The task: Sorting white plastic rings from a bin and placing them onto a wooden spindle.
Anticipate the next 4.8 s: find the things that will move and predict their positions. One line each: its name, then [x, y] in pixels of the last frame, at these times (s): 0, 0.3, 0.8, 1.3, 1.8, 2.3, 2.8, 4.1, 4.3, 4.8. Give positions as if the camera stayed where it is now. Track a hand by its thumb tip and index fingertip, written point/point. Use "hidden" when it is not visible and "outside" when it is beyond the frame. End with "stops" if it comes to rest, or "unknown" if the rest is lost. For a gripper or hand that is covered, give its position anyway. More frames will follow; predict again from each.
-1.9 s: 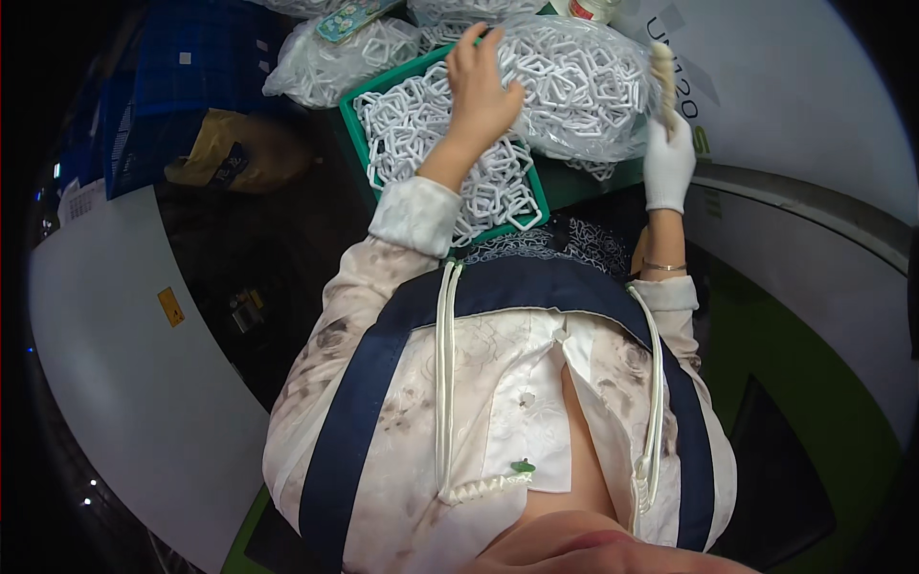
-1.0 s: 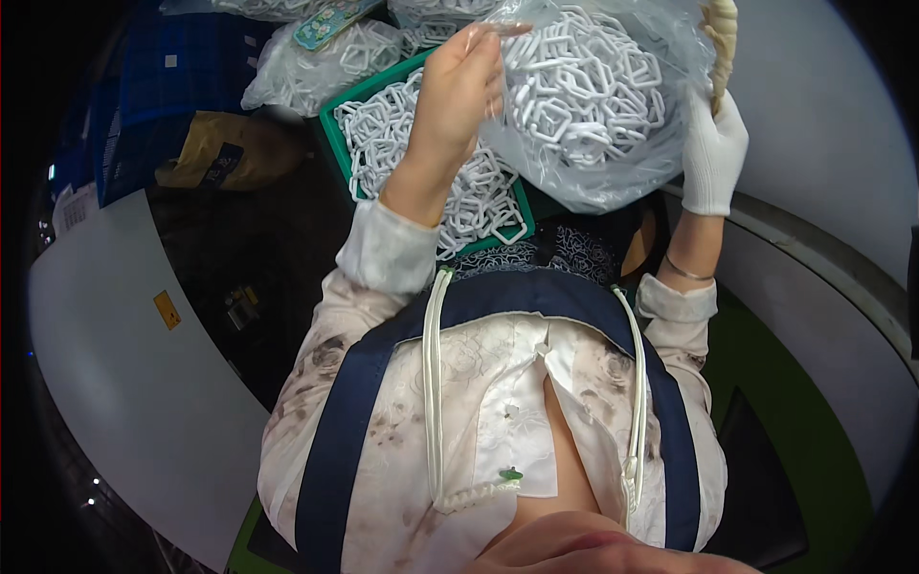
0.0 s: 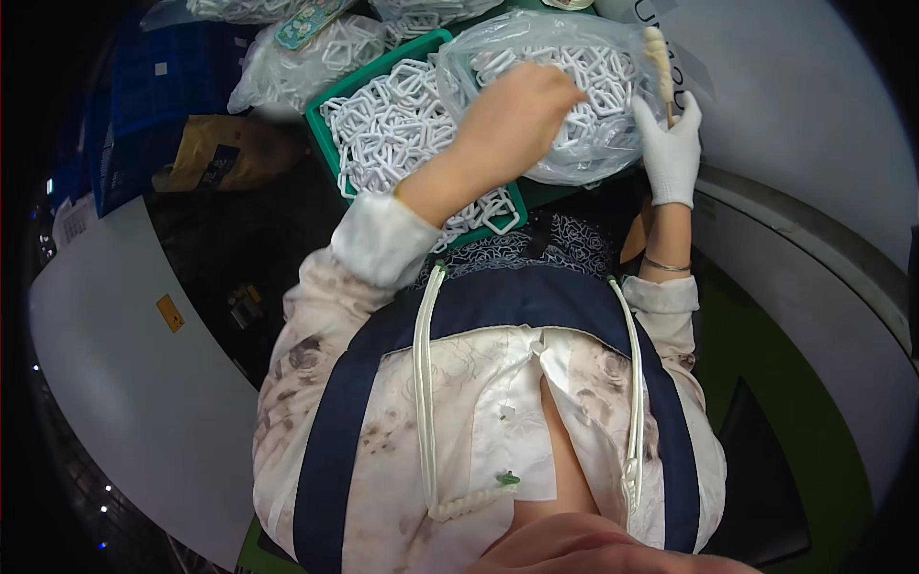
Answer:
tool with cream wrapped handle: [662, 72] [670, 74] [662, 69] [666, 68] [565, 35] [603, 105] [606, 108] [596, 92] stops
open clear bag of white rings: [567, 100] [567, 91] [560, 84] [552, 73] [544, 72] [547, 73] [550, 78] [561, 78] stops
small bunch of white rings: hidden hidden hidden hidden hidden hidden hidden [402, 66] [416, 61] [428, 19]
left hand: [549, 108]/[570, 81] [546, 84]/[566, 70] [540, 108]/[553, 67] [540, 123]/[527, 107] [566, 166]/[554, 139] [547, 198]/[543, 171] [534, 186]/[538, 160] [401, 75]/[394, 62] [415, 67]/[410, 53] [434, 13]/[424, 13]
right hand: [647, 102]/[681, 97] [656, 116]/[672, 99] [651, 113]/[662, 98] [658, 111]/[671, 96] [587, 51]/[585, 51] [626, 117]/[625, 120] [630, 124]/[631, 128] [623, 133]/[620, 120] [622, 133]/[620, 120] [629, 140]/[628, 128]

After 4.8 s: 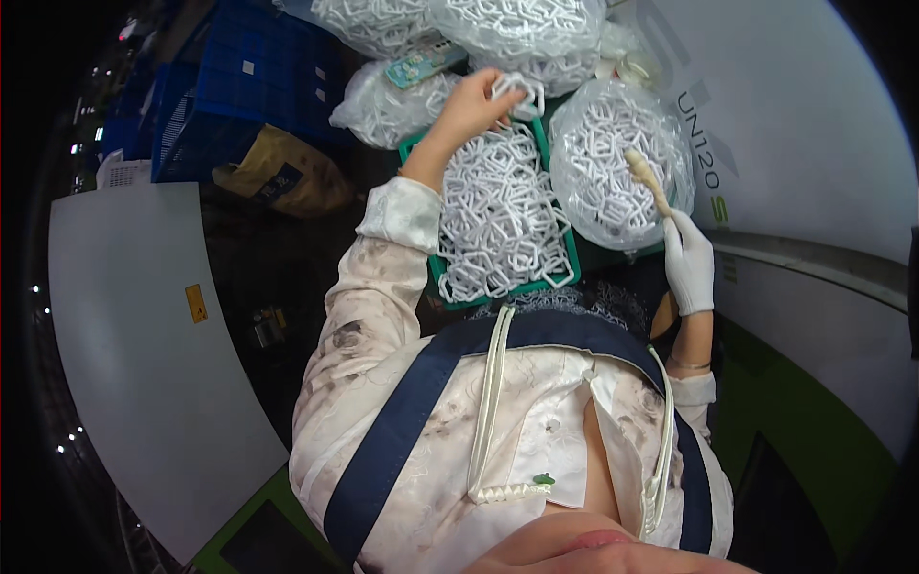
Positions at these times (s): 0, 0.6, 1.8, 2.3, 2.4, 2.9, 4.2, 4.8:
tool with cream wrapped handle: [650, 182] [651, 181] [641, 180] [634, 180] [633, 180] [625, 180] [616, 154] [656, 148]
bunch of white plastic rings: hidden hidden hidden hidden hidden hidden [553, 145] [605, 193]
left hand: [524, 90]/[514, 89] outside [513, 142]/[507, 134] [486, 129]/[496, 123] [486, 127]/[496, 122] [487, 129]/[499, 121] [559, 152]/[570, 134] [615, 206]/[612, 176]
right hand: [671, 222]/[671, 212] [670, 220]/[670, 211] [661, 218]/[659, 206] [655, 219]/[654, 208] [655, 220]/[653, 209] [649, 220]/[646, 208] [610, 205]/[603, 191] [614, 201]/[613, 174]

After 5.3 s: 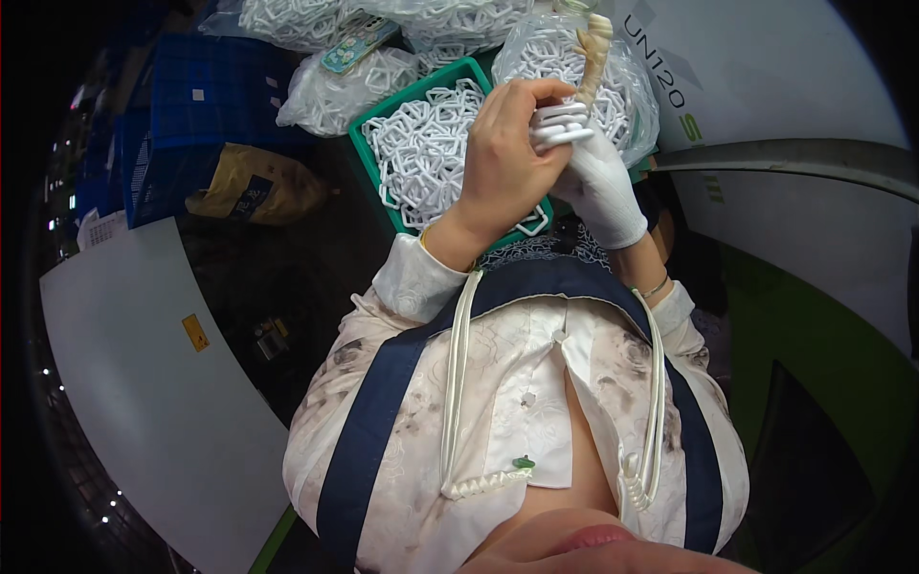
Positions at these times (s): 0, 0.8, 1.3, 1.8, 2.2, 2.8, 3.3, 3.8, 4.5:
tool with cream wrapped handle: [593, 66] [563, 72] [555, 71] [598, 73] [665, 84] [697, 104] [675, 90] [663, 83] [646, 103]
bunch of white plastic rings: [561, 123] [539, 120] [546, 114] [540, 108] [524, 89] hidden hidden hidden hidden
bunch of white plastic rings: hidden hidden hidden hidden hidden hidden [446, 93] [441, 83] [468, 114]
left hand: [566, 133]/[562, 96] [561, 103]/[589, 87] [550, 103]/[574, 84] [540, 115]/[556, 73] [523, 95]/[537, 46] [470, 98]/[451, 57] [456, 112]/[459, 94] [443, 90]/[438, 80] [463, 120]/[470, 111]
right hand: [564, 137]/[545, 115] [564, 140]/[566, 129] [557, 125]/[575, 113] [602, 123]/[598, 126] [664, 130]/[647, 134] [688, 147]/[670, 149] [672, 134]/[655, 137] [661, 131]/[646, 135] [650, 145]/[639, 148]

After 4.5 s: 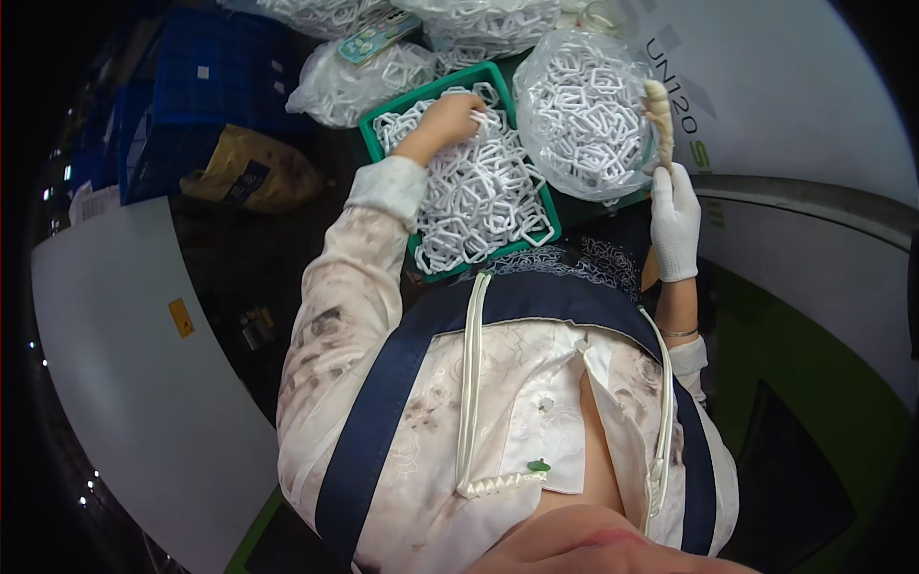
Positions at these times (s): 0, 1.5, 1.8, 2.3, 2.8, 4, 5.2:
tool with cream wrapped handle: [662, 125] [725, 366] [705, 447] [697, 501] [710, 422] [709, 494] [736, 356]
bunch of white plastic rings: [478, 116] [706, 348] [683, 440] [675, 494] [706, 415] [688, 479] [695, 353]
left hand: [473, 122]/[480, 113] [700, 338]/[718, 354] [680, 429]/[691, 439] [676, 492]/[685, 502] [702, 413]/[726, 415] [693, 470]/[693, 471] [686, 340]/[693, 341]
right hand: [661, 167]/[649, 169] [696, 383]/[696, 368] [674, 457]/[673, 443] [675, 501]/[680, 492] [680, 439]/[669, 428] [682, 497]/[694, 488] [682, 377]/[693, 378]

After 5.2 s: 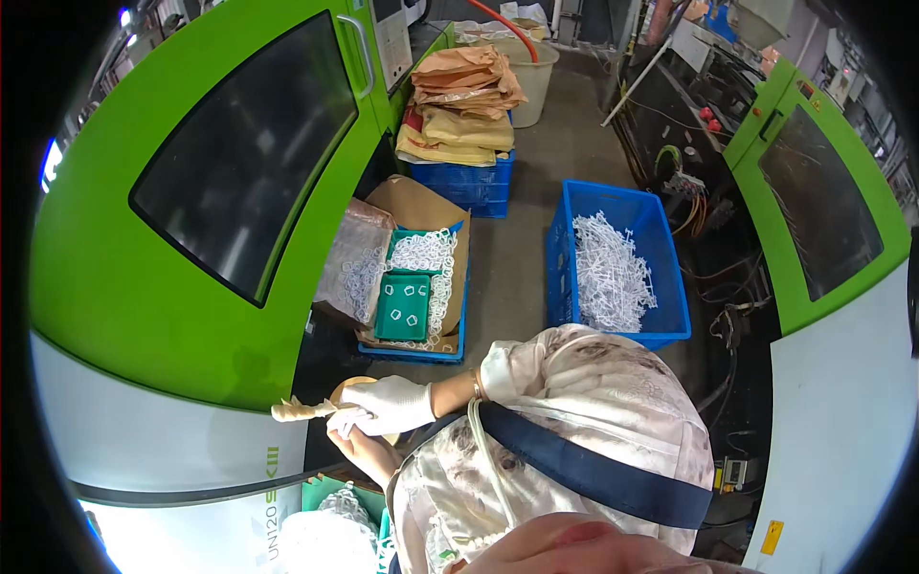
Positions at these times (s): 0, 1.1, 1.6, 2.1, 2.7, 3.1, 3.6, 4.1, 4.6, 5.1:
tool with cream wrapped handle: [307, 412] [339, 540] [320, 570] outside [285, 564] [276, 525] [280, 519] [282, 521] [294, 528] [311, 549]
open clear bag of white rings: [326, 545] [326, 545] [326, 545] [326, 545] [326, 545] [326, 545] [326, 545] [349, 562] [352, 571] outside
bunch of white plastic rings: [345, 420] [364, 552] [364, 573] outside outside outside hidden hidden hidden hidden
left hand: [349, 420]/[343, 415] [372, 559]/[352, 555] [361, 573]/[336, 560] outside outside outside outside [361, 564]/outside [363, 545]/[349, 550] [447, 566]/[426, 568]
right hand: [361, 427]/[354, 409] [357, 520]/[361, 520] [348, 556]/[345, 559] outside [309, 555]/[307, 554] [299, 517]/[300, 519] [304, 510]/[304, 512] [306, 511]/[306, 514] [317, 514]/[318, 516] [328, 533]/[329, 533]

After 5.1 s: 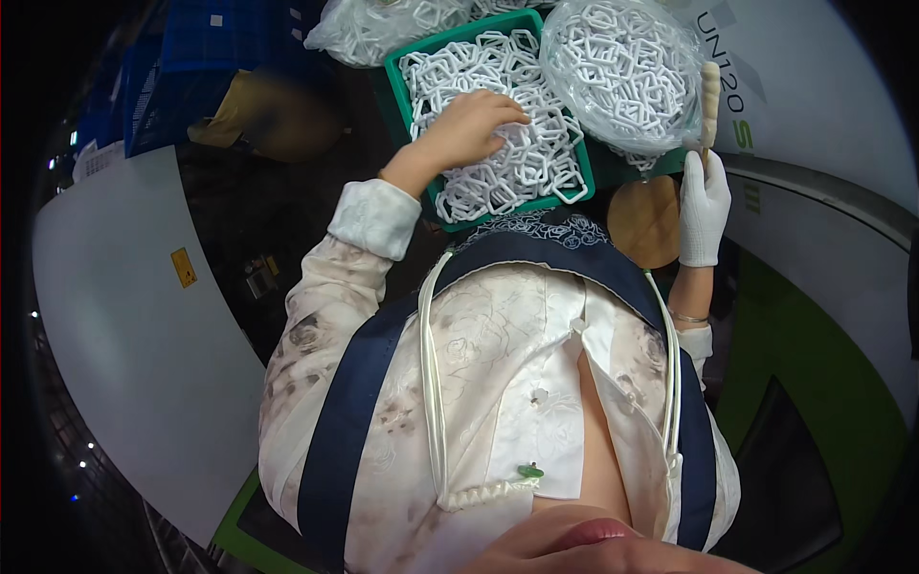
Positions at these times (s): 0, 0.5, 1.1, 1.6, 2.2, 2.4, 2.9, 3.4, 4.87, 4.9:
tool with cream wrapped handle: [709, 108] [700, 108] [506, 66] [542, 30] [533, 40] [545, 39] [543, 29] [548, 22] [552, 34] [553, 36]
bunch of white plastic rings: hidden [518, 111] [518, 87] [522, 79] [510, 92] [514, 90] [542, 100] [536, 88] [543, 96] [547, 98]
left hand: [498, 136]/[524, 118] [509, 118]/[517, 100] [516, 92]/[516, 69] [525, 89]/[519, 56] [485, 72]/[503, 54] [480, 64]/[496, 43] [538, 98]/[537, 67] [532, 96]/[524, 69] [542, 83]/[548, 62] [539, 86]/[549, 64]
right hand: [696, 153]/[688, 142] [683, 154]/[678, 142] [532, 115]/[547, 73] [529, 104]/[547, 84] [530, 102]/[527, 105] [525, 98]/[518, 96] [542, 92]/[555, 89] [547, 105]/[563, 79] [542, 117]/[557, 89] [543, 118]/[558, 90]

